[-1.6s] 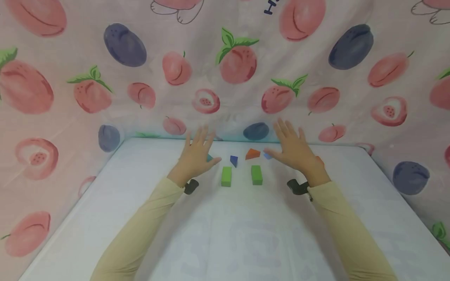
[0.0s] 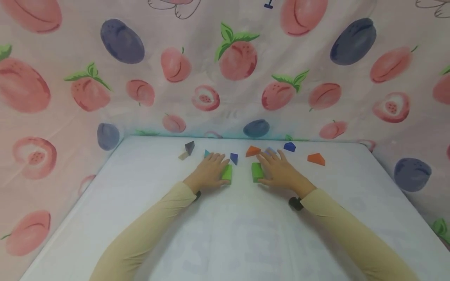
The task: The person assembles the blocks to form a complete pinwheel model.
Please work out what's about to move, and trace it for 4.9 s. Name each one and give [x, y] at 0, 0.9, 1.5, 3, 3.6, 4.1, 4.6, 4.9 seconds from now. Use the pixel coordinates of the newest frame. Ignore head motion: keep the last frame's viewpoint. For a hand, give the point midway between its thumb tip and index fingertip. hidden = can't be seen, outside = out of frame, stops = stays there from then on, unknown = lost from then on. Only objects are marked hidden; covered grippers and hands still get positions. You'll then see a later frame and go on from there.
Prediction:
green rectangular block: [227, 174] [229, 179] [240, 188] [244, 188] [245, 188] [244, 190] [245, 192] [245, 193]
green rectangular block: [257, 173] [256, 172] [251, 171] [244, 170] [244, 170] stops
left hand: [231, 170] [231, 178] [241, 188] [241, 187] [241, 187] [241, 189] stops
right hand: [259, 167] [260, 170] [254, 171] [249, 171] [248, 171] [249, 173] stops

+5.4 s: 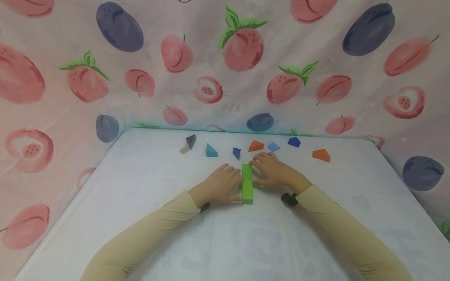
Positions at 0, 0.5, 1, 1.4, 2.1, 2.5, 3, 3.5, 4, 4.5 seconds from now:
small dark blue triangular block: [237, 153] [237, 153] [237, 153] [237, 154] [238, 154] [242, 156] [249, 160] stops
right hand: [252, 173] [254, 169] [245, 153] [240, 152] [241, 149] [245, 154] [253, 161] [255, 165] [252, 162] [247, 161]

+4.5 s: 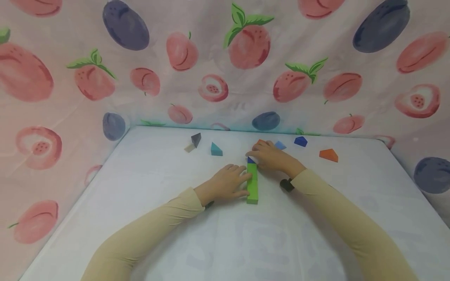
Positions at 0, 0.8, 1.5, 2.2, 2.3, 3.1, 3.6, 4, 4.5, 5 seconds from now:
orange triangular block: [261, 145] [261, 145] [261, 145] [258, 149] [258, 150] [259, 153] [263, 157] [265, 158] [264, 158] [259, 159]
right hand: [253, 160] [257, 157] [274, 148] [259, 148] [259, 151] [258, 153] [260, 158] [262, 159] [266, 158] [259, 160]

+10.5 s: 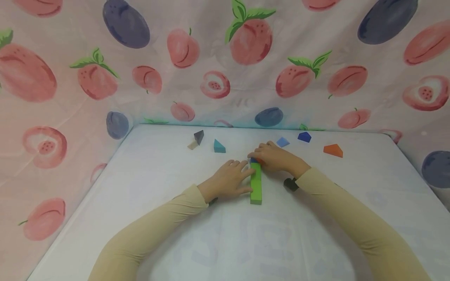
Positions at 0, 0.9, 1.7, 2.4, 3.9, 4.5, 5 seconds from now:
light blue triangular block: [283, 142] [283, 142] [281, 143] [286, 146] [264, 148] [255, 152] [255, 153]
right hand: [254, 162] [277, 148] [284, 140] [290, 146] [269, 148] [259, 152] [258, 153]

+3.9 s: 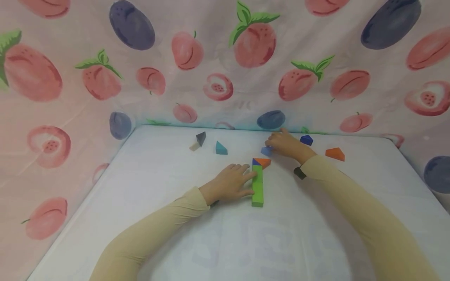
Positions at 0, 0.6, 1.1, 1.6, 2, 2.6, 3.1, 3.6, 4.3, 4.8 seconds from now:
light blue triangular block: [266, 151] [257, 154] stops
right hand: [270, 150] [261, 154] [260, 155] [261, 156] [261, 157] [260, 157] [270, 149] [301, 144] [327, 150] [331, 155]

